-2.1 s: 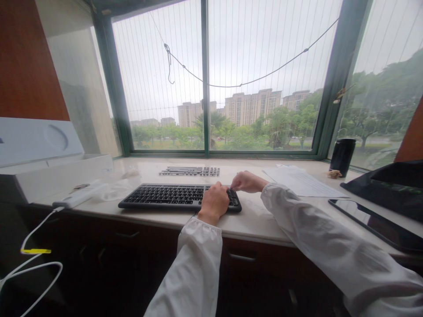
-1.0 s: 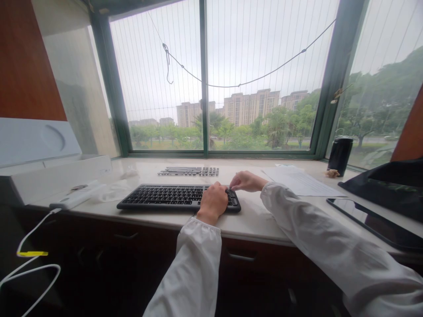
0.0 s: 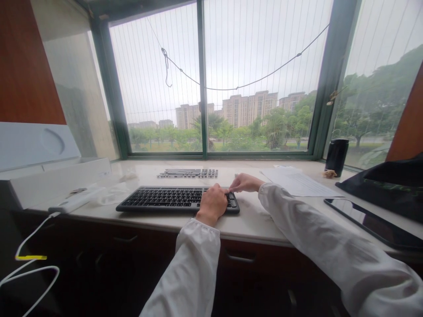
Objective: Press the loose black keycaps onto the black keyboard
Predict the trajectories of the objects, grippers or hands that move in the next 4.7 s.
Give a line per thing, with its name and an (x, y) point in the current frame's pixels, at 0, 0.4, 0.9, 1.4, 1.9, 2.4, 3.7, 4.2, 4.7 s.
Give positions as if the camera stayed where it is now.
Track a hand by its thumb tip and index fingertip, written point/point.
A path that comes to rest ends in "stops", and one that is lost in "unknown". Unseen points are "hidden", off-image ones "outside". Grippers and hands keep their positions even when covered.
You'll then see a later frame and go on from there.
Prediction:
left hand: (225, 193)/(230, 193) (226, 192)/(230, 193) (226, 192)/(230, 193) (226, 192)/(229, 194) (223, 191)/(224, 190) (223, 191)/(224, 190) (208, 201)/(213, 199) (211, 204)/(217, 202) (210, 204)/(216, 203)
right hand: (230, 193)/(230, 191) (230, 193)/(231, 192) (230, 193)/(231, 192) (232, 194)/(231, 193) (230, 189)/(230, 189) (230, 187)/(229, 187) (227, 189)/(226, 190) (226, 196)/(224, 201) (225, 191)/(224, 199)

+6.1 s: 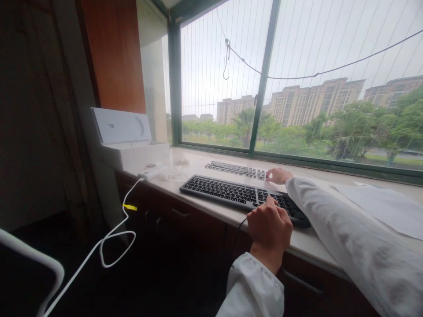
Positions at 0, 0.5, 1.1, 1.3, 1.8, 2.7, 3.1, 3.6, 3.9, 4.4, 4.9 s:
small black keycap: (268, 176) (274, 173) (299, 191) (301, 187) (291, 207) (290, 209) stops
right hand: (267, 180)/(267, 178) (273, 173)/(274, 174) (299, 194)/(294, 190) (305, 191)/(297, 187) (299, 215)/(287, 206) (297, 220)/(286, 210) (296, 217)/(285, 209) (296, 217)/(285, 209) (298, 216)/(286, 209) (296, 217)/(288, 210) (296, 218)/(289, 212)

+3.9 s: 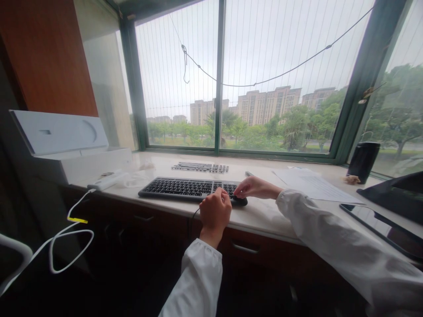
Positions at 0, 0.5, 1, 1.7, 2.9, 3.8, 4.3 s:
left hand: (223, 195)/(226, 197) (222, 195)/(226, 197) (223, 195)/(226, 196) (231, 201)/(238, 199) (233, 199)/(237, 201) (228, 199)/(235, 196) (229, 199)/(235, 200)

